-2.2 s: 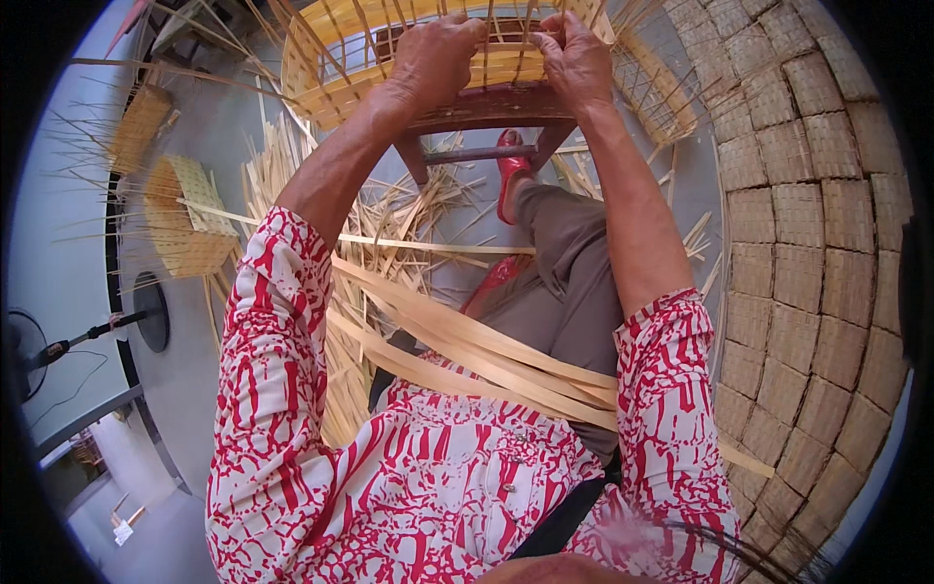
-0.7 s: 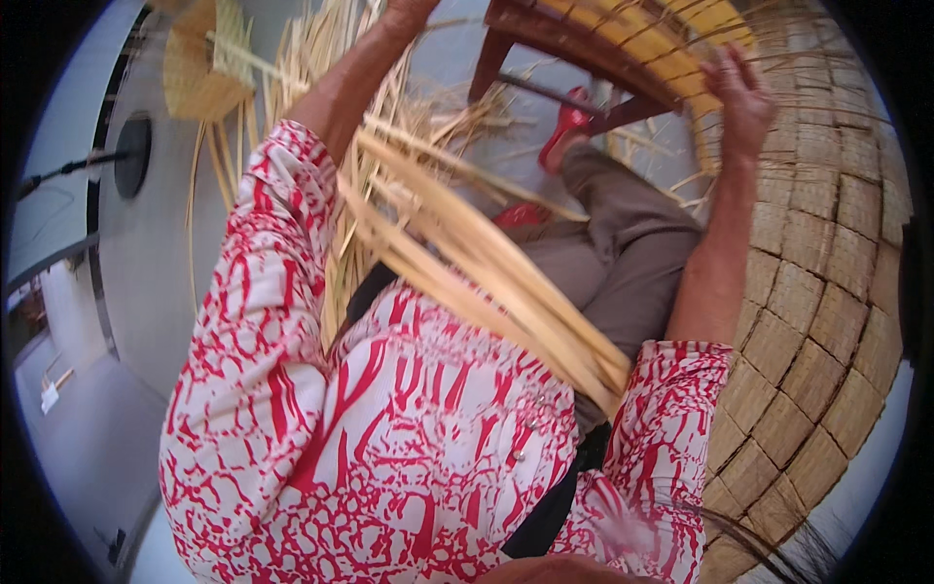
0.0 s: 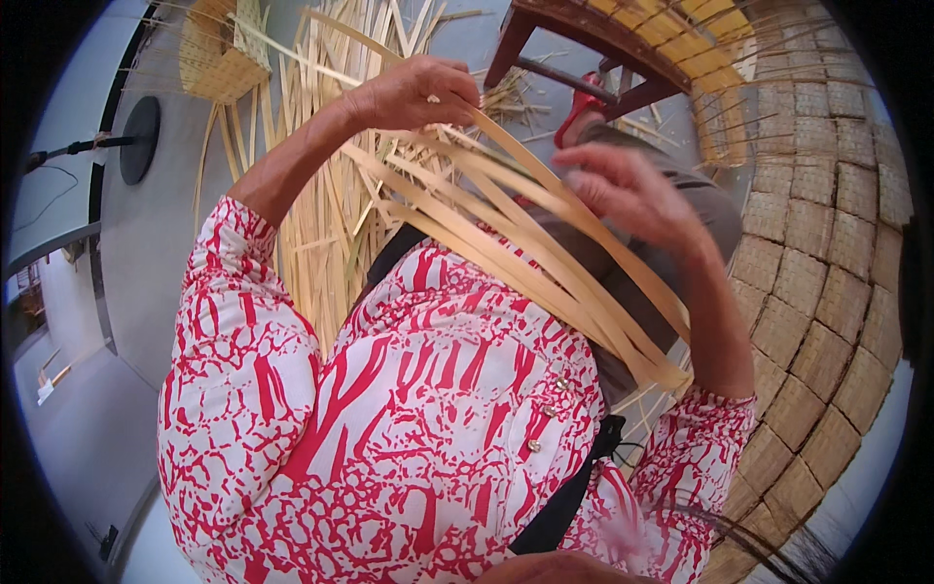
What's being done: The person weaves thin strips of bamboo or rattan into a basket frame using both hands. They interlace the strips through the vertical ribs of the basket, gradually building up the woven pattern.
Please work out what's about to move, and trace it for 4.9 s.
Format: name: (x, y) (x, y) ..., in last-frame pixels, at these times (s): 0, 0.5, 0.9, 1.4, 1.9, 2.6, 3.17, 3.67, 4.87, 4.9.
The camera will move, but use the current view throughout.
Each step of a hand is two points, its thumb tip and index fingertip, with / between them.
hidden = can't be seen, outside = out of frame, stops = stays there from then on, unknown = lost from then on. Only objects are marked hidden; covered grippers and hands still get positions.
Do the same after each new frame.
yellow woven bamboo basket with upright ribs: (664, 26) (664, 26) (664, 26) (664, 26) (664, 26) (664, 26) outside (692, 7) (714, 24) (715, 23)
long flat bamboo weaving strip: (504, 143) (571, 139) (667, 168) (685, 95) (763, 107) (693, 81) (644, 49) outside (672, 65) (673, 63)
left hand: (466, 121)/(469, 110) (592, 205)/(592, 174) (629, 123)/(621, 98) (630, 71)/(650, 53) (558, 321)/(592, 313) (419, 237)/(425, 210) outside outside (780, 69)/(779, 40) (783, 75)/(783, 49)
right hand: (574, 176)/(561, 171) (650, 273)/(635, 271) (725, 243)/(720, 249) (721, 190)/(715, 200) (796, 170)/(788, 174) (783, 206)/(782, 196) (690, 79)/(681, 69) (648, 25)/(646, 23) (626, 11)/(623, 8) (629, 11)/(625, 8)

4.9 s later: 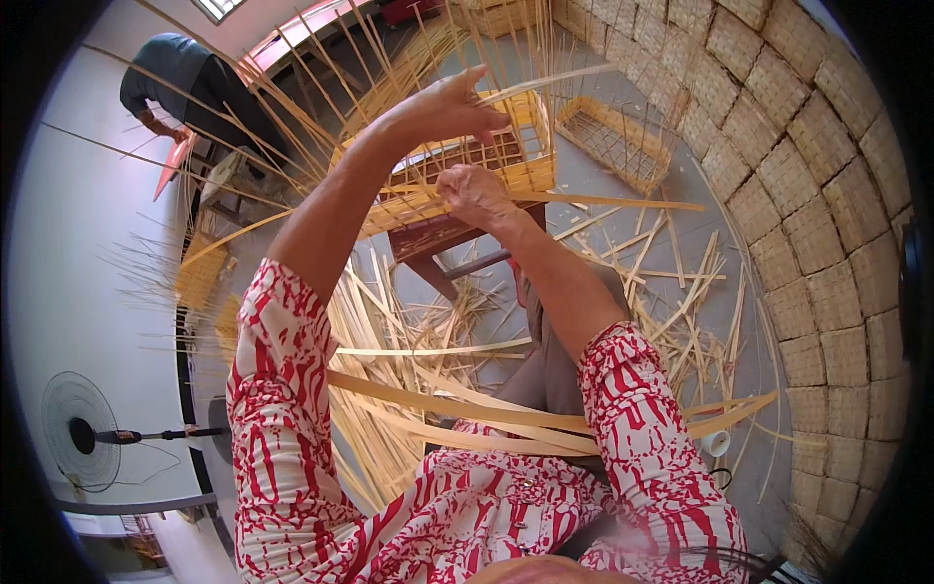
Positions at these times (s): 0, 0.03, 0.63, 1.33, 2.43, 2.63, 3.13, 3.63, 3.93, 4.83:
yellow woven bamboo basket with upright ribs: (445, 161) (444, 160) (418, 181) (406, 170) (410, 170) (417, 170) (433, 165) (423, 169) (434, 171) (429, 165)
long flat bamboo weaving strip: (489, 196) (489, 194) (563, 232) (778, 210) (573, 131) (529, 140) (540, 146) (539, 154) (526, 155) (521, 159)
left hand: (506, 115)/(500, 89) (512, 114)/(509, 90) (480, 137)/(485, 122) (468, 151)/(488, 141) (284, 104)/(282, 95) (312, 172)/(302, 153) (326, 174)/(326, 171) (328, 188)/(322, 179) (377, 177)/(377, 166) (450, 200)/(450, 180)
right hand: (446, 189)/(445, 188) (448, 188)/(447, 187) (706, 224)/(707, 225) (837, 91)/(821, 49) (639, 155)/(614, 141) (639, 149)/(613, 137) (661, 164)/(632, 149) (632, 159)/(619, 148) (584, 151)/(576, 145) (509, 173)/(508, 169)

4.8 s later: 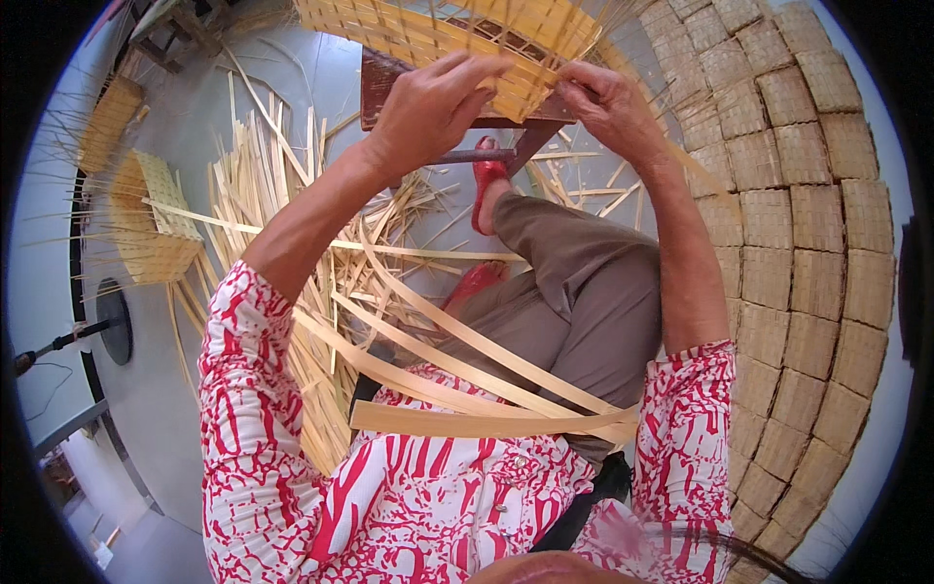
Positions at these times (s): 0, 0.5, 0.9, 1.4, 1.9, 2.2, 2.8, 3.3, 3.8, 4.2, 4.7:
yellow woven bamboo basket with upright ribs: (467, 32) (459, 49) (477, 92) (498, 108) (466, 26) (447, 17) (454, 5) outside (460, 5) (465, 11) (462, 32)
long flat bamboo weaving strip: (584, 80) (586, 102) (572, 130) (570, 134) (582, 89) (569, 83) (571, 189) (593, 165) (630, 116) (628, 97) (576, 84)
left hand: (487, 89)/(503, 65) (516, 77)/(517, 67) (487, 117)/(495, 110) (486, 137)/(497, 118) (456, 97)/(448, 94) (451, 95)/(446, 90) (462, 88)/(453, 79) (459, 83)/(453, 78) (459, 72)/(446, 77) (453, 77)/(445, 82) (432, 102)/(424, 89)
right hand: (563, 88)/(560, 81) (539, 87)/(533, 77) (519, 118)/(543, 123) (521, 133)/(555, 135) (523, 108)/(516, 111) (586, 77)/(573, 71) (507, 59)/(499, 41) (599, 35)/(580, 30) (633, 63)/(613, 60) (641, 109)/(620, 93) (603, 93)/(607, 44)

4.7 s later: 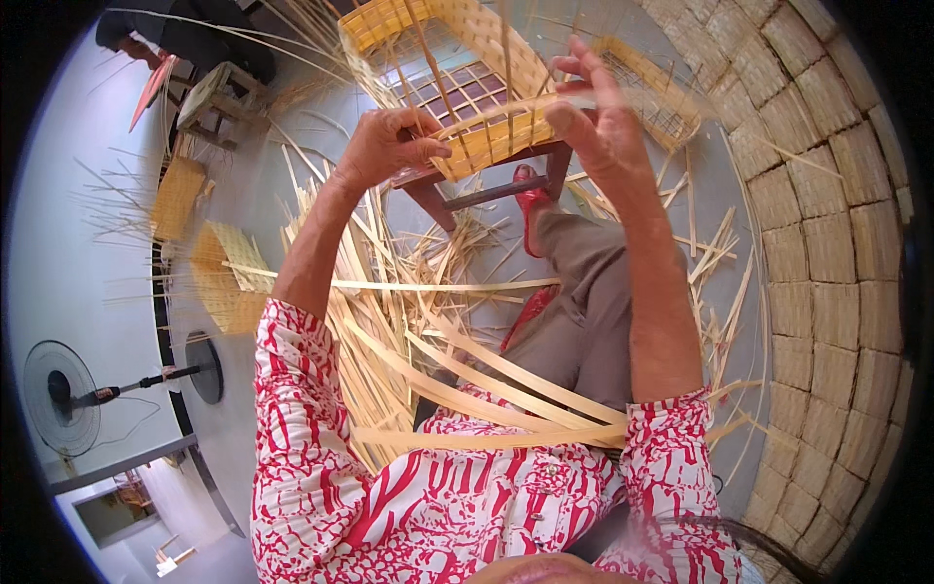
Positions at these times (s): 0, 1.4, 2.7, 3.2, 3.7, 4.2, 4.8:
yellow woven bamboo basket with upright ribs: (450, 80) (451, 102) (446, 116) (456, 90) (462, 59) stops
long flat bamboo weaving strip: (555, 99) (525, 121) (486, 160) (558, 81) (557, 86) (578, 127) (585, 219)
left hand: (441, 149)/(434, 139) (367, 106)/(353, 89) (463, 174)/(465, 171) (450, 154)/(440, 144) (443, 146)/(438, 142) (457, 143)/(448, 137) (452, 140)/(446, 134)
right hand: (555, 103)/(568, 50) (526, 130)/(522, 128) (484, 156)/(515, 141) (473, 132)/(491, 115) (549, 108)/(542, 100) (521, 83)/(500, 93) (490, 96)/(490, 87)

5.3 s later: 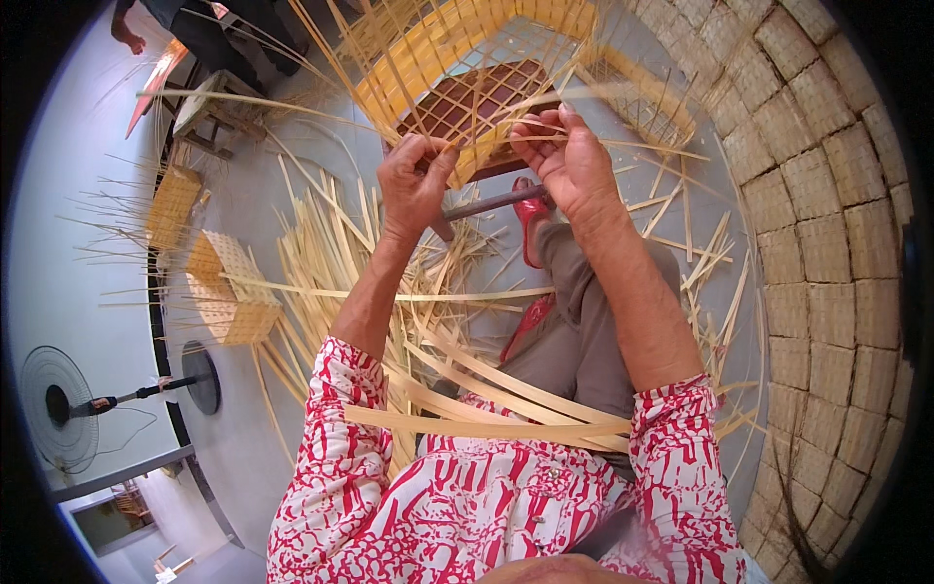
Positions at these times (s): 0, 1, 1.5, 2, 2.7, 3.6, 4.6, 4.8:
yellow woven bamboo basket with upright ribs: (470, 80) (447, 117) (461, 97) (461, 79) (465, 77) stops
long flat bamboo weaving strip: (562, 96) (549, 112) (558, 99) (561, 119) (598, 185) (616, 87) (615, 175) (638, 220)
left hand: (451, 152)/(445, 152) (393, 171)/(393, 163) (428, 194)/(426, 183) (473, 128)/(469, 124) (473, 130)/(468, 121) (506, 121)/(509, 100) (503, 109)/(497, 102) (503, 109)/(499, 102)
right hand: (564, 104)/(541, 116) (553, 89)/(547, 98) (550, 88)/(545, 95) (558, 109)/(558, 109) (535, 106)/(521, 103) (587, 109)/(584, 93) (536, 116)/(519, 95) (563, 89)/(556, 85)

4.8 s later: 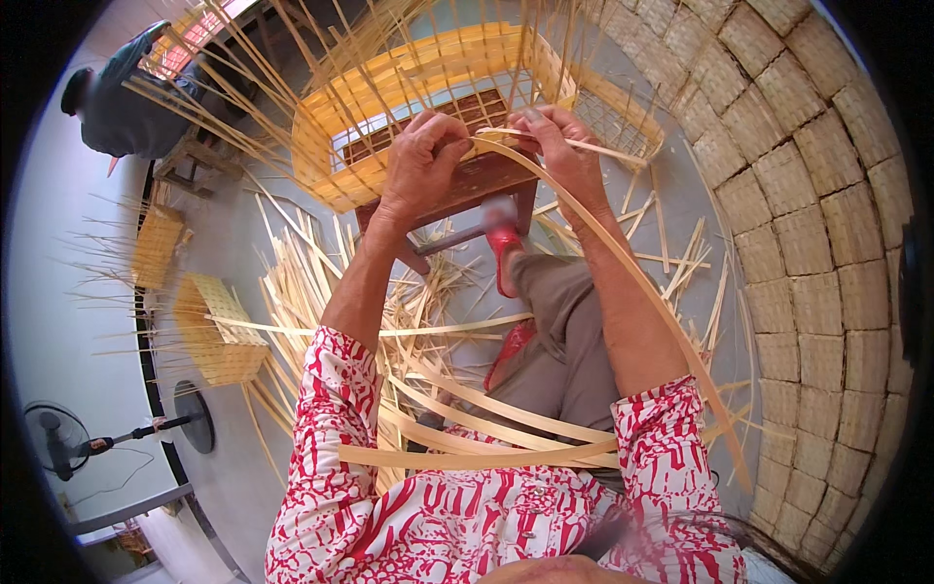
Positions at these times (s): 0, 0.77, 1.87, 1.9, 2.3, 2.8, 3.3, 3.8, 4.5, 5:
yellow woven bamboo basket with upright ribs: (430, 111) (436, 113) (406, 127) (408, 123) (402, 126) (399, 123) (402, 129) (400, 138) (414, 167) (403, 135)
long flat bamboo weaving strip: (606, 241) (599, 162) (618, 157) (621, 158) (620, 171) (661, 177) (639, 190) (602, 182) (477, 205) (556, 115)
left hand: (466, 143)/(462, 136) (467, 130)/(468, 129) (503, 178)/(500, 167) (515, 170)/(516, 158) (516, 154)/(514, 148) (518, 148)/(513, 138) (528, 135)/(528, 137) (455, 182)/(452, 172) (456, 219)/(461, 205) (427, 187)/(420, 181)
right hand: (522, 119)/(516, 114) (573, 122)/(559, 119) (572, 142)/(570, 143) (571, 143)/(570, 141) (544, 163)/(537, 139) (535, 139)/(539, 120) (549, 147)/(551, 137) (488, 184)/(494, 178) (478, 196)/(508, 183) (457, 160)/(468, 152)

